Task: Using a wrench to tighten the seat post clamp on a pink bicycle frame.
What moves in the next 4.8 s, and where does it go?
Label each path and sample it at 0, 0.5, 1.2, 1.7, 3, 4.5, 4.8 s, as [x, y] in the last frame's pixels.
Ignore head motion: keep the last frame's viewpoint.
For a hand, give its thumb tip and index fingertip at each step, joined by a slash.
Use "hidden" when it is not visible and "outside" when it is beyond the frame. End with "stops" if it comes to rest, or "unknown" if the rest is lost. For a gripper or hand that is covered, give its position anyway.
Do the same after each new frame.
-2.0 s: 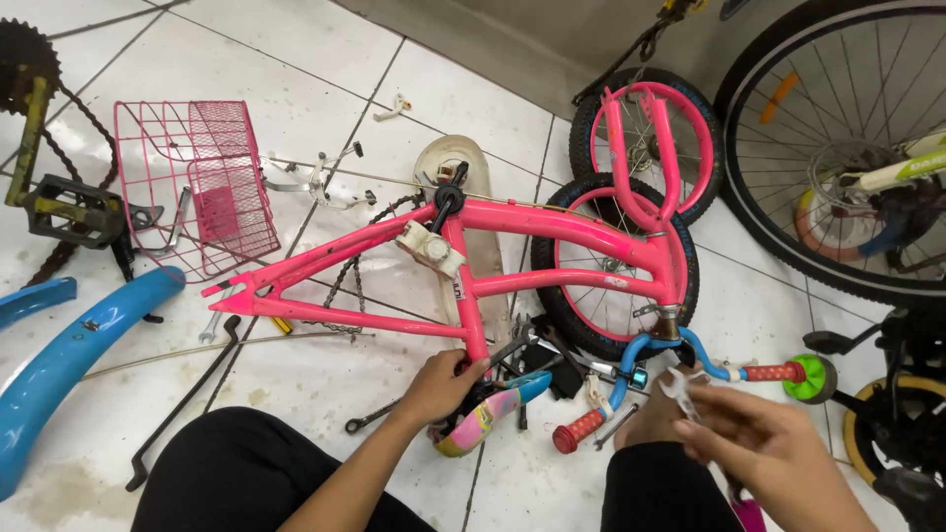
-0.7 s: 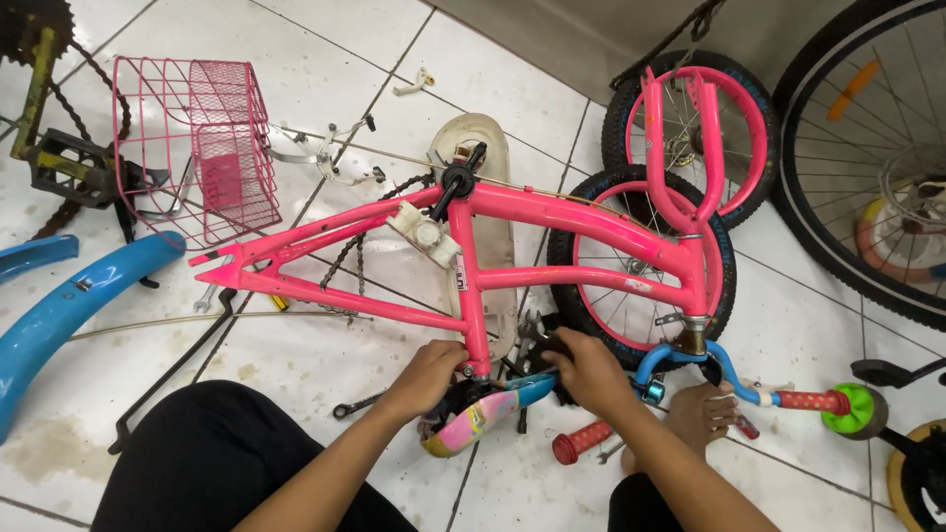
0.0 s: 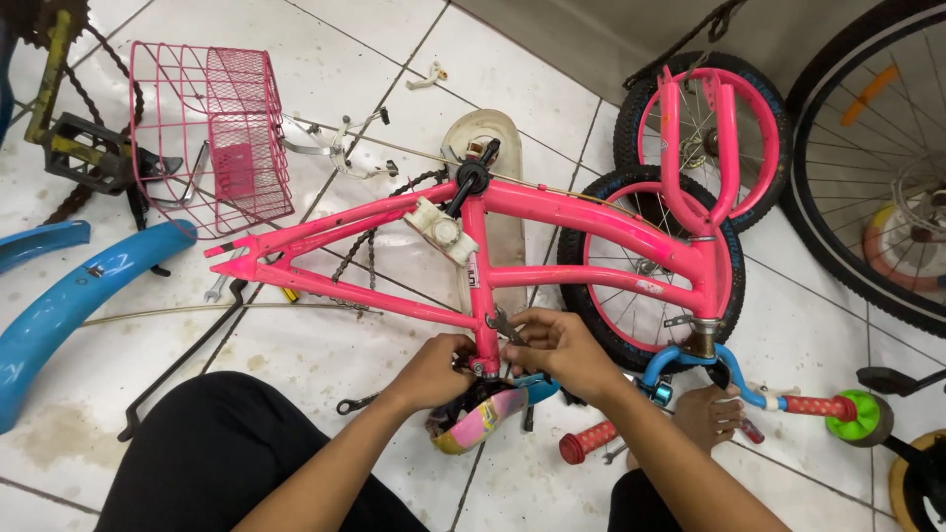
silver open-end wrench: [513, 332] [511, 334] [506, 357] [508, 359] [512, 362] [524, 346] [504, 353]
dark ratchet wrench: [370, 399] [375, 385] [375, 385] [373, 385] [357, 404] [350, 395] [350, 413]
left hand: [475, 376]/[481, 360] [481, 376]/[490, 355] [480, 377]/[488, 362] [481, 369]/[489, 363] [470, 373]/[479, 351] [458, 365]/[469, 360] [458, 360]/[467, 361]
right hand: [510, 355]/[504, 331] [519, 356]/[508, 326] [505, 349]/[495, 353] [513, 371]/[504, 360] [522, 420]/[510, 342] [532, 353]/[531, 352] [482, 355]/[496, 363]

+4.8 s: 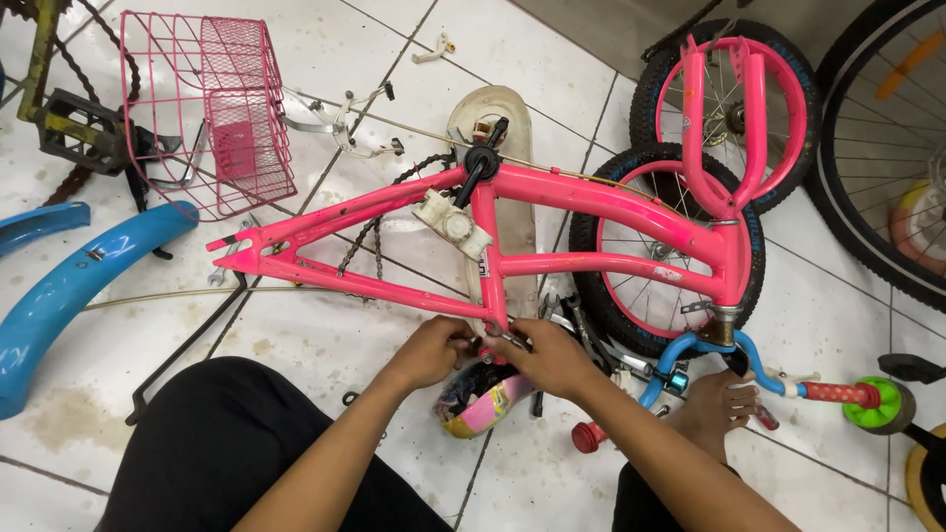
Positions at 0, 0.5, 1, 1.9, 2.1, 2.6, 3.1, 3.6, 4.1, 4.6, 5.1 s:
silver open-end wrench: [513, 338] [501, 338] [505, 330] [531, 324] [552, 333] [526, 326] [512, 327] [513, 336] [511, 341] [517, 349] [521, 353]
dark ratchet wrench: [356, 398] [362, 390] [365, 382] hidden hidden hidden hidden [385, 374] [386, 369] [386, 368] [388, 386]
multicoloured bicycle saddle: [491, 405] [491, 405] [491, 405] [504, 396] [507, 391] stops
left hand: [466, 345]/[475, 346] [470, 346]/[482, 343] [484, 357]/[492, 355] [503, 427]/[492, 357] [507, 422]/[495, 354] [501, 417]/[494, 351] [500, 412]/[492, 350] [500, 412]/[491, 348] [497, 408]/[490, 355] [497, 406]/[490, 357] [502, 412]/[493, 355]
right hand: [491, 341]/[505, 348] [476, 362]/[482, 336] [486, 337]/[499, 344] [514, 334]/[524, 323] [546, 340]/[542, 339] [523, 338]/[521, 331] [506, 335]/[509, 332] [506, 343]/[522, 337] [548, 402]/[528, 328] [548, 395]/[528, 325] [538, 399]/[526, 336]

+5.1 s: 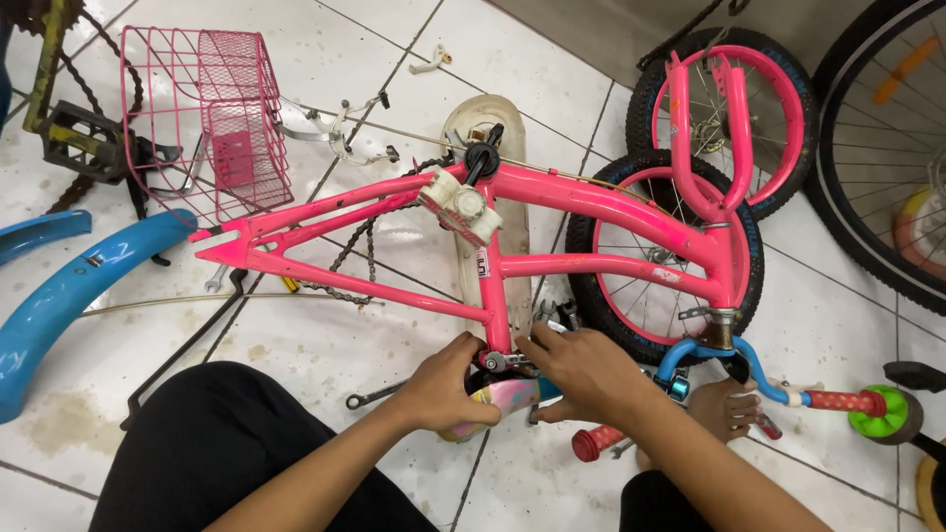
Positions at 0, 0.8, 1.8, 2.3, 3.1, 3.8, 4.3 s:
silver open-end wrench: [516, 361] [510, 344] [502, 336] [508, 327] [496, 342] [501, 340] [508, 355]
dark ratchet wrench: [381, 393] [366, 401] [372, 396] [373, 396] [379, 394] [381, 371] [380, 365]
right hand: [533, 408]/[521, 344] [509, 350]/[525, 348] [496, 349]/[505, 338] [511, 336]/[502, 331] [498, 341]/[502, 334] [551, 404]/[496, 317] [549, 403]/[535, 346]

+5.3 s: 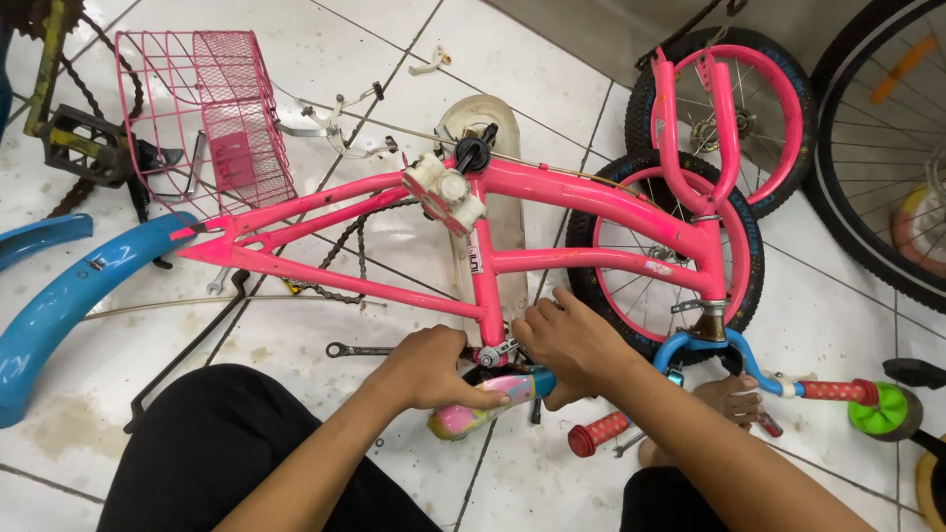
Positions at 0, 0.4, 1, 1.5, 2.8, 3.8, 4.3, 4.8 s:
silver open-end wrench: [508, 347] [506, 350] [506, 353] [510, 350] [557, 328] [521, 353] [519, 354] [605, 296]
dark ratchet wrench: [368, 350] [363, 349] [364, 363] [364, 372] [372, 369] [363, 365] stops
left hand: [507, 411]/[457, 379] [498, 409]/[441, 382] [497, 401]/[451, 378] [496, 396]/[454, 376] [497, 334]/[446, 363] [498, 329]/[454, 356] [498, 329]/[454, 358] [479, 306]/[459, 358]
right hand: [556, 393]/[535, 340] [555, 393]/[532, 340] [547, 391]/[540, 351] [539, 399]/[536, 346] [553, 346]/[540, 353] [520, 353]/[525, 361] [522, 352]/[531, 364] [615, 306]/[596, 344]

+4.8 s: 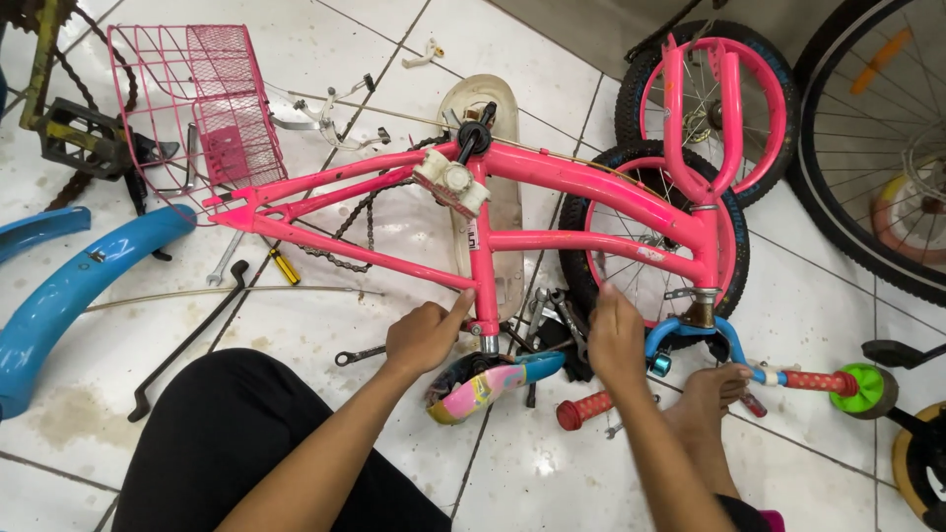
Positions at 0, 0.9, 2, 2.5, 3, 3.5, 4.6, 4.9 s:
silver open-end wrench: [597, 284] [500, 316] [499, 328] [500, 326] [504, 324] [504, 329] [526, 319] [507, 330]
left hand: [476, 294]/[457, 346] [475, 296]/[457, 353] [473, 298]/[456, 351] [476, 299]/[459, 355] [468, 309]/[458, 354] [462, 319]/[455, 346] [472, 325]/[462, 352] [492, 350]/[484, 344]
right hand: [607, 293]/[589, 330] [510, 312]/[509, 313] [546, 407]/[508, 312] [506, 386]/[518, 318] [506, 331]/[524, 317] [518, 326]/[530, 328] [522, 327]/[534, 331] [497, 338]/[501, 341]

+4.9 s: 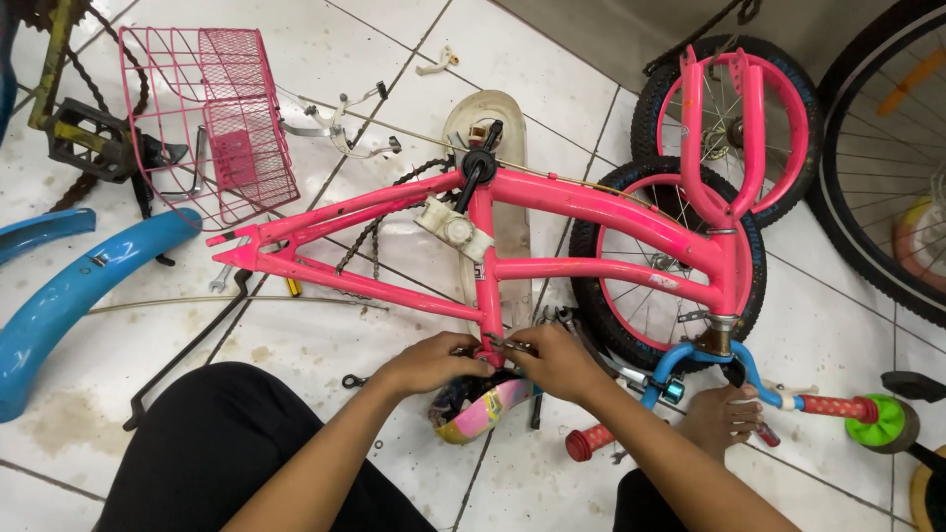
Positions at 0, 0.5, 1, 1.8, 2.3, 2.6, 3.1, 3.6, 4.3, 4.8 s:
pink bicycle frame: [485, 241] [484, 239] [482, 238] [484, 238] [481, 242] [481, 242] [481, 241] [478, 240] [480, 241] [495, 223]
dark ratchet wrench: [361, 381] [357, 389] [352, 392] [346, 395] [360, 391] [355, 387] hidden hidden hidden hidden
left hand: [497, 367]/[489, 358] [495, 376]/[479, 352] [496, 380]/[476, 354] [475, 367]/[476, 351] [475, 360]/[480, 363] [477, 347]/[480, 356] [469, 348]/[469, 353] [471, 342]/[476, 359] [474, 349]/[483, 359] [476, 339]/[488, 339]
right hand: [503, 352]/[506, 356] [505, 343]/[522, 370] [502, 345]/[517, 363] [496, 352]/[512, 345] [509, 369]/[510, 360] [511, 362]/[511, 357] [517, 348]/[530, 345] [509, 422]/[509, 350] [509, 413]/[476, 346] [513, 403]/[489, 333]

